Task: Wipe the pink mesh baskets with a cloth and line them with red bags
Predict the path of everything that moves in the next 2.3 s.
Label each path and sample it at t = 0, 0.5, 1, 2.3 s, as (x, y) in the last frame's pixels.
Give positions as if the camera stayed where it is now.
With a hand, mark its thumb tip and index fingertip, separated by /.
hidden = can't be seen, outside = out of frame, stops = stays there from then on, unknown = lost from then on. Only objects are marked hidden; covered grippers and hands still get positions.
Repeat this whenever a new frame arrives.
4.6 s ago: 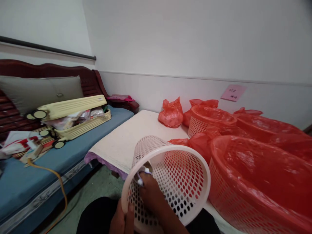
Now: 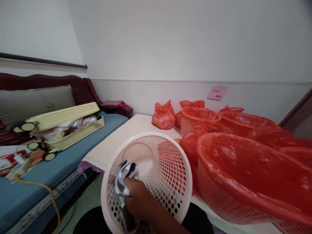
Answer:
brown and white striped cloth: (126, 182) (124, 183) (138, 186) (149, 206)
right hand: (129, 199)/(120, 192) (128, 204)/(117, 194) (142, 204)/(138, 201) (144, 230)/(149, 224)

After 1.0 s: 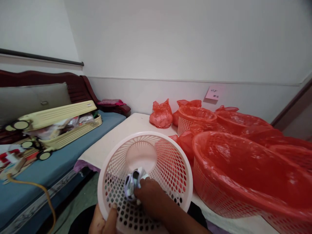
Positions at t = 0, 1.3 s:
brown and white striped cloth: (135, 184) (145, 203)
right hand: (138, 202)/(135, 198) (141, 226)/(145, 220)

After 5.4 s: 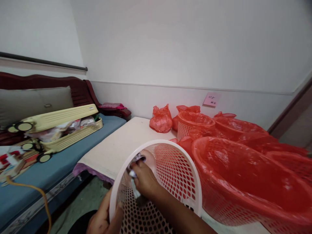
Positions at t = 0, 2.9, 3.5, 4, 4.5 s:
pale pink mesh basket: (155, 185) (151, 179) (155, 185) (155, 188) (155, 188)
brown and white striped cloth: (136, 174) hidden (140, 185) (146, 179) (134, 184)
left hand: (120, 197)/(119, 185) (124, 160)/(128, 156) (128, 178)/(131, 167) (127, 189)/(130, 174) (124, 199)/(125, 183)

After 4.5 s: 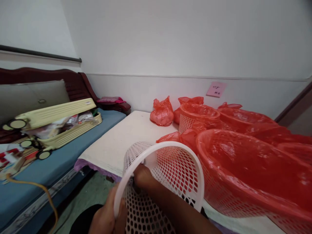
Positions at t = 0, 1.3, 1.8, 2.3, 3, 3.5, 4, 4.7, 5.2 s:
pale pink mesh basket: (157, 185) (144, 147) (144, 150) (122, 157) (122, 165) (134, 172) (137, 160) (126, 168) (139, 171)
brown and white striped cloth: (135, 179) (132, 172) (149, 150) (155, 162) (150, 160) (167, 164) (149, 171) (152, 166) (176, 161)
left hand: (123, 198)/(124, 181) (122, 168)/(126, 170) (131, 172)/(131, 171) (131, 171)/(134, 173) (131, 172)/(131, 170) (128, 161)/(126, 161) (146, 149)/(150, 149) (140, 224)/(146, 196) (138, 200)/(137, 184)
right hand: (136, 174)/(133, 168) (144, 179)/(140, 168) (159, 154)/(156, 146) (155, 170)/(153, 153) (153, 172)/(147, 157) (166, 171)/(162, 158) (140, 200)/(143, 174) (149, 194)/(148, 176) (172, 170)/(170, 158)

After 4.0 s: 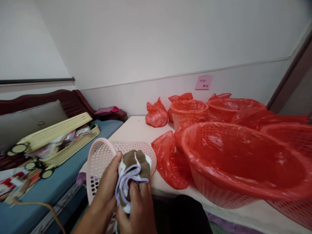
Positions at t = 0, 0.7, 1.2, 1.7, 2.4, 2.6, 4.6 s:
pale pink mesh basket: (117, 166) (116, 175) (124, 176) (126, 178) (125, 167) (128, 167) (129, 166)
brown and white striped cloth: (133, 174) (135, 169) (163, 161) (159, 166) (137, 183) (147, 178) (140, 183)
left hand: (125, 154)/(130, 154) (132, 227)/(137, 200) (122, 203)/(123, 188) (117, 175)/(116, 167) (127, 156)/(135, 155) (133, 158)/(140, 153) (125, 154)/(128, 152)
right hand: (125, 203)/(126, 178) (133, 197)/(130, 179) (160, 171)/(158, 159) (163, 178)/(160, 165) (124, 212)/(134, 183) (136, 200)/(140, 176) (132, 210)/(133, 180)

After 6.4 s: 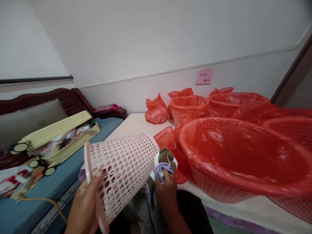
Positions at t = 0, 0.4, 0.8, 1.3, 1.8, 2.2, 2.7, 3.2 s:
pale pink mesh basket: (121, 172) (124, 159) (122, 164) (121, 168) (122, 179) (126, 168) (122, 176) (120, 167)
brown and white striped cloth: hidden (128, 195) (137, 189) (144, 176) (162, 170) (123, 194) (147, 183) (135, 193)
left hand: (105, 168)/(108, 163) (112, 160)/(117, 156) unknown

